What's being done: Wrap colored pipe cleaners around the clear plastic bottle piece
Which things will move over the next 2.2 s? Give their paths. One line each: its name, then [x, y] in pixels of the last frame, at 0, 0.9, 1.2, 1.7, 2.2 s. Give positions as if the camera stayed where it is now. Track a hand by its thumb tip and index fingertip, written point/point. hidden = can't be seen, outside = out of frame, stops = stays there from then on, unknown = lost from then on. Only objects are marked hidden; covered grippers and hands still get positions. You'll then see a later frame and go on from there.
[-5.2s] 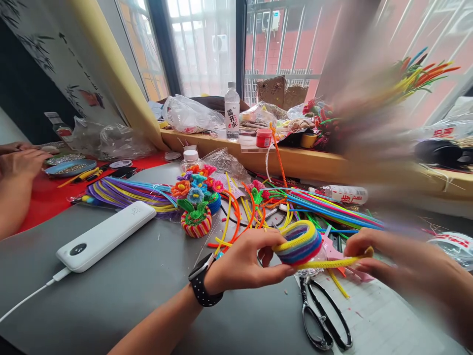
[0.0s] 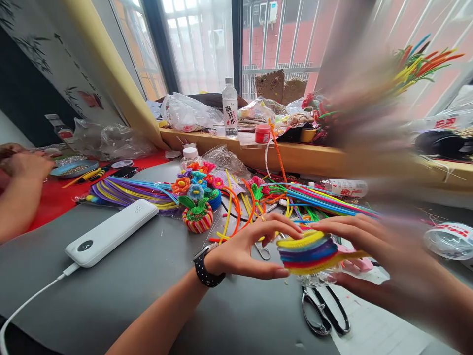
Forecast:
clear plastic bottle piece wrapped in pipe cleaners: [308, 254] [297, 235] [289, 228] [274, 204] [273, 204]
long yellow pipe cleaner: [347, 256] [415, 241] [349, 171] [281, 103] [281, 95]
pink hot glue gun: [355, 263] [355, 263] [355, 263] [355, 263] [326, 244]
left hand: [292, 281]/[305, 246] [297, 253]/[291, 248] [289, 242]/[288, 238] [265, 213]/[269, 213] [263, 213]/[264, 215]
right hand: [332, 265]/[317, 229] [316, 242]/[307, 214] [341, 228]/[343, 205] [350, 261]/[363, 263] [328, 252]/[336, 248]

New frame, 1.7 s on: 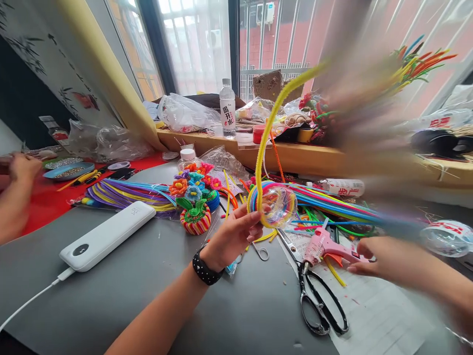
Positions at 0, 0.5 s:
right hand: [348, 260]/[360, 263] [326, 252]/[335, 248]

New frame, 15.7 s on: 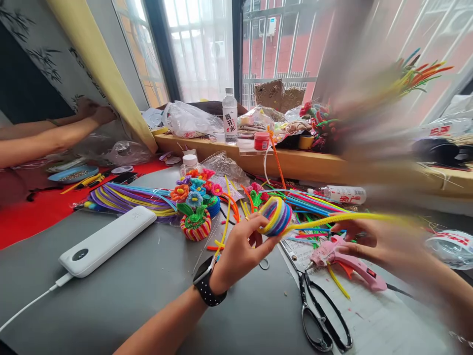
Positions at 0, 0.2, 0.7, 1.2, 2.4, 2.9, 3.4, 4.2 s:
clear plastic bottle piece wrapped in pipe cleaners: [275, 216] [282, 224] [293, 236] [299, 246] [298, 245] [292, 243] [288, 240] [288, 238]
long yellow pipe cleaner: [347, 217] [357, 223] [350, 219] [346, 222] [358, 228] [334, 232] [328, 230] [320, 231]
pink hot glue gun: [344, 258] [355, 267] stops
left hand: [282, 238]/[275, 238] [286, 245]/[279, 243] [293, 260]/[286, 256] [292, 268]/[280, 263] [275, 264]/[280, 252] [265, 249]/[273, 254] [262, 244]/[269, 245] [259, 241]/[272, 236]
right hand: [340, 245]/[331, 233] [356, 232]/[344, 229] [352, 218]/[349, 221] [346, 223]/[341, 219] [346, 231]/[344, 238] unknown

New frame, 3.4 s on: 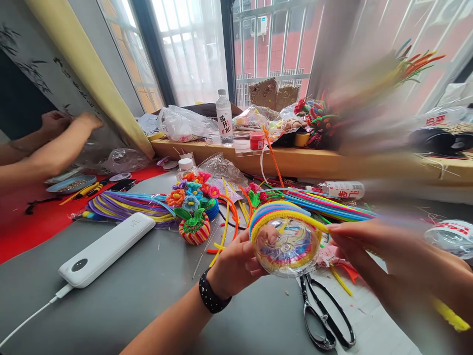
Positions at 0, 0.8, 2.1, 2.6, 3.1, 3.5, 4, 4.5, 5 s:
clear plastic bottle piece wrapped in pipe cleaners: [285, 240] [284, 237] [291, 230] [286, 230] [282, 229] [281, 229] [283, 235] [290, 240] [295, 245]
long yellow pipe cleaner: [324, 228] [315, 228] [313, 200] [317, 204] [320, 222] [317, 216] [321, 225] [324, 232] [335, 236]
left hand: [258, 245]/[266, 246] [255, 243]/[268, 236] [282, 258]/[280, 256] [279, 245]/[279, 230] [286, 248]/[281, 250] [288, 248]/[285, 253] [290, 252]/[292, 254] [289, 256]/[286, 258] [294, 275]/[289, 256]

